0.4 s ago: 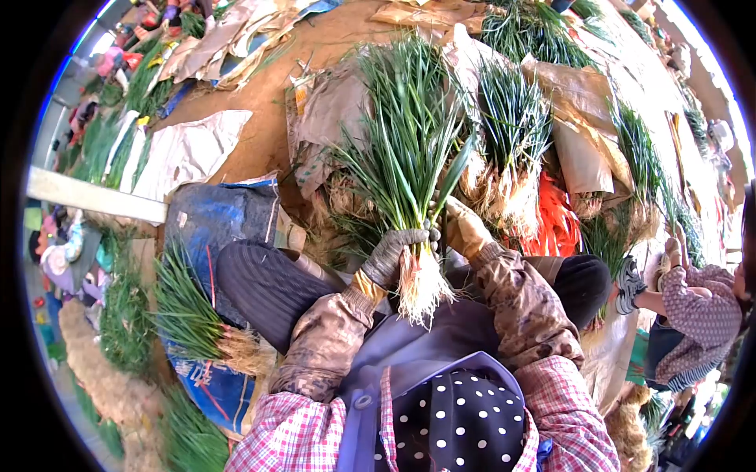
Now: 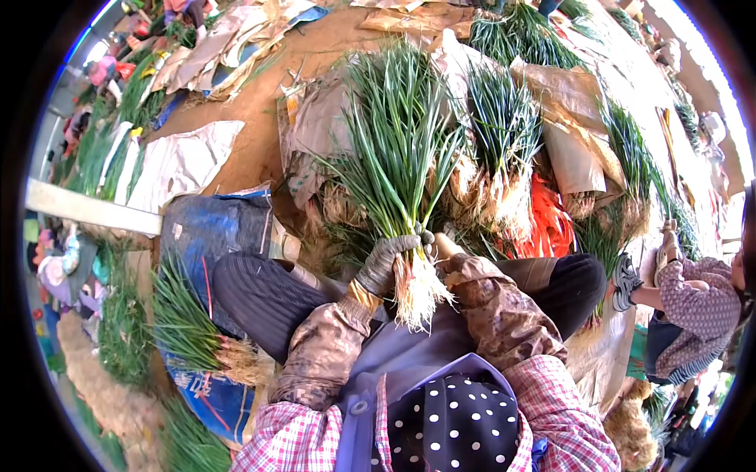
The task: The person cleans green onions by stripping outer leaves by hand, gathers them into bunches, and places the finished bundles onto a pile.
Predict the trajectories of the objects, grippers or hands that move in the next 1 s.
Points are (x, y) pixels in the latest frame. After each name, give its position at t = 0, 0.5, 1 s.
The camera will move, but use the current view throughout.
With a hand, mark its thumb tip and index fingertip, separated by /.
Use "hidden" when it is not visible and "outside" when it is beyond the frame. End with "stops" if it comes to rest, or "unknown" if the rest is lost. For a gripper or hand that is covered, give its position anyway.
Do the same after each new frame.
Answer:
right hand: (424, 233)/(419, 236) (491, 154)/(503, 160) (445, 214)/(441, 215)

